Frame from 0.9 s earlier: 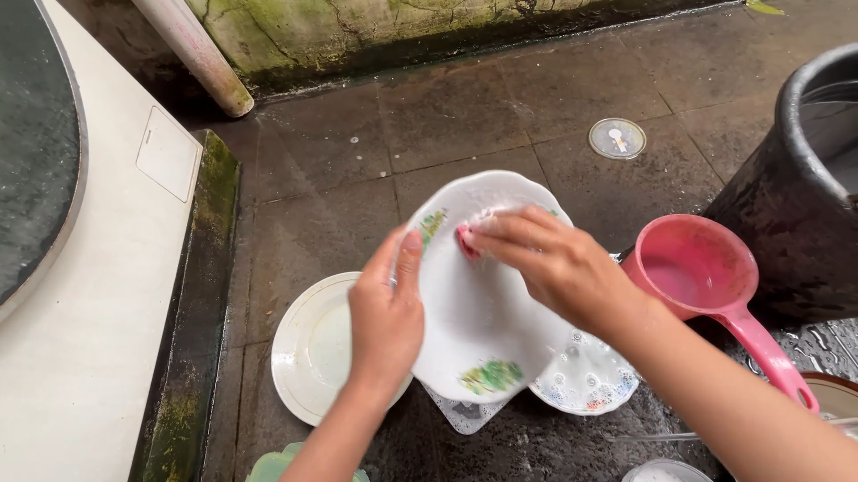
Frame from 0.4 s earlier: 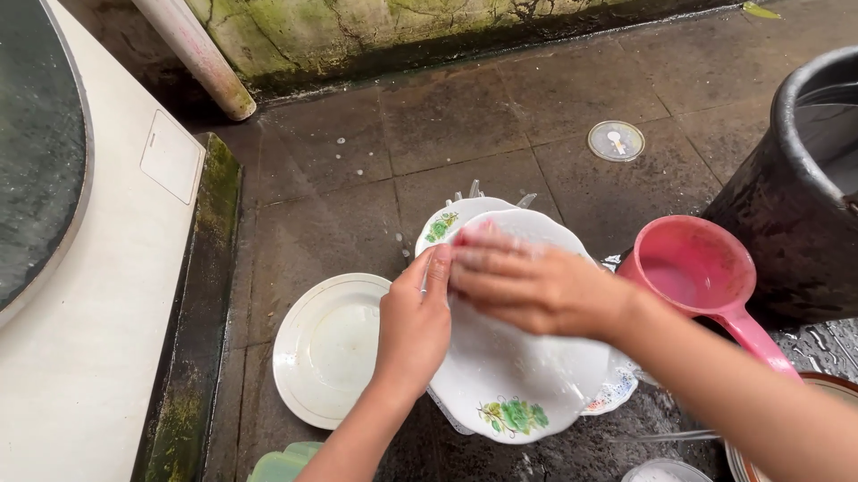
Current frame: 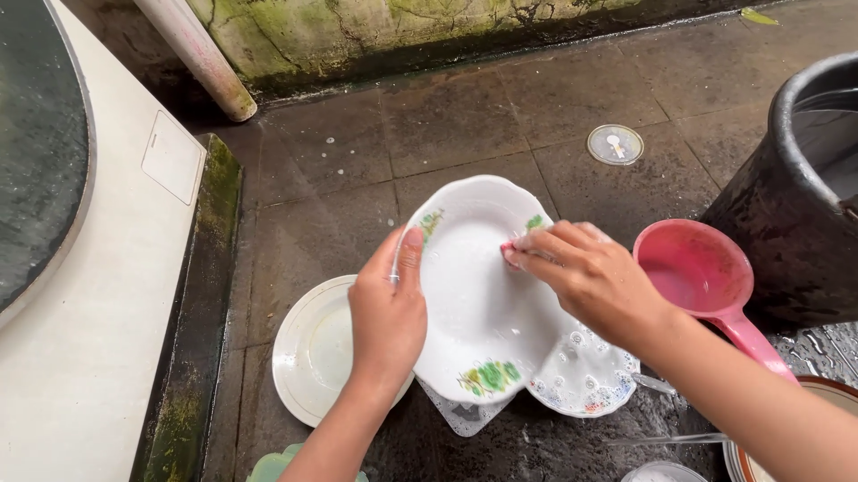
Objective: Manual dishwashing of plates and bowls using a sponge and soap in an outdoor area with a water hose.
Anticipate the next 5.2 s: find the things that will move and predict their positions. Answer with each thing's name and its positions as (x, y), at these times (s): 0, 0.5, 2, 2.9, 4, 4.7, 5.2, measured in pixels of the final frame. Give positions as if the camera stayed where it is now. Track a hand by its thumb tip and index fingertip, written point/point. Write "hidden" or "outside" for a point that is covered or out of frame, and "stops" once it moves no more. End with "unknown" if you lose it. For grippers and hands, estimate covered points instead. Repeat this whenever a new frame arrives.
white bowl with green floral pattern: (480, 288) (483, 282) (495, 278) (482, 261) (524, 318) (513, 327) (517, 328)
pink soapy sponge: (515, 253) (524, 248) (484, 265) (491, 332) (538, 232) (498, 294) (505, 271)
left hand: (415, 225)/(429, 218) (433, 250)/(434, 225) (424, 237)/(430, 224) (426, 244)/(429, 221) (459, 264)/(462, 254) (440, 255)/(452, 253) (458, 253)/(474, 259)
right hand: (537, 261)/(524, 265) (557, 265)/(521, 245) (531, 264)/(484, 264) (497, 344)/(482, 326) (562, 247)/(530, 230) (562, 331)/(489, 286) (539, 293)/(496, 273)

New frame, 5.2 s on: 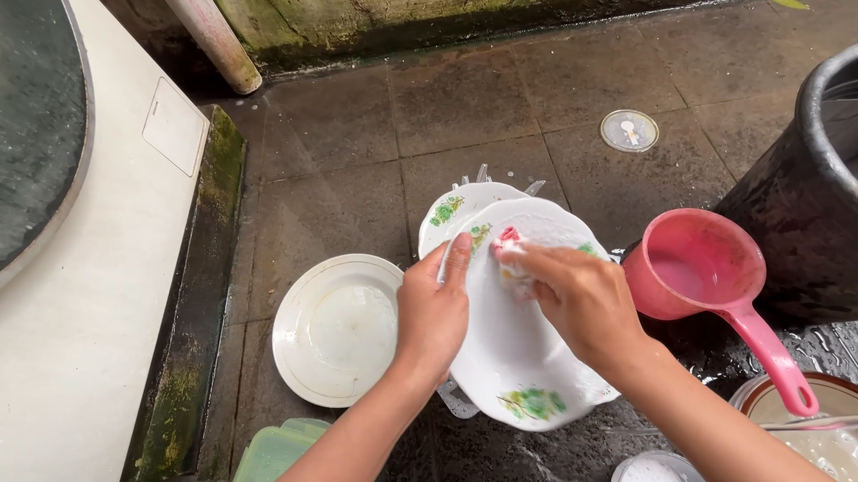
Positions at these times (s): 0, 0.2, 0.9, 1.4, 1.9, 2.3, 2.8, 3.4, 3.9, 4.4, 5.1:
white bowl with green floral pattern: (523, 315) (539, 305) (516, 276) (547, 298) (547, 285) (567, 306) (559, 305) (569, 290) (566, 291) (557, 289) (545, 273)
pink soapy sponge: (512, 256) (483, 287) (552, 234) (522, 222) (491, 267) (484, 224) (525, 205) (477, 208) (516, 180) (476, 203) (497, 250)
left hand: (466, 235)/(481, 242) (462, 235)/(476, 235) (441, 227)/(455, 218) (472, 241)/(497, 262) (452, 224)/(473, 219) (460, 230)/(481, 214) (453, 231)/(472, 229) (455, 215)/(472, 197) (456, 210)/(493, 243) (429, 211)/(466, 204) (468, 228)/(477, 217)
right hand: (546, 280)/(503, 258) (510, 314)/(481, 297) (580, 277)/(544, 227) (530, 279)/(512, 236) (520, 311)/(465, 285) (501, 266)/(479, 243) (542, 249)/(514, 214) (497, 260)/(471, 220) (549, 223)/(503, 172) (525, 252)/(462, 212) (517, 284)/(491, 260)

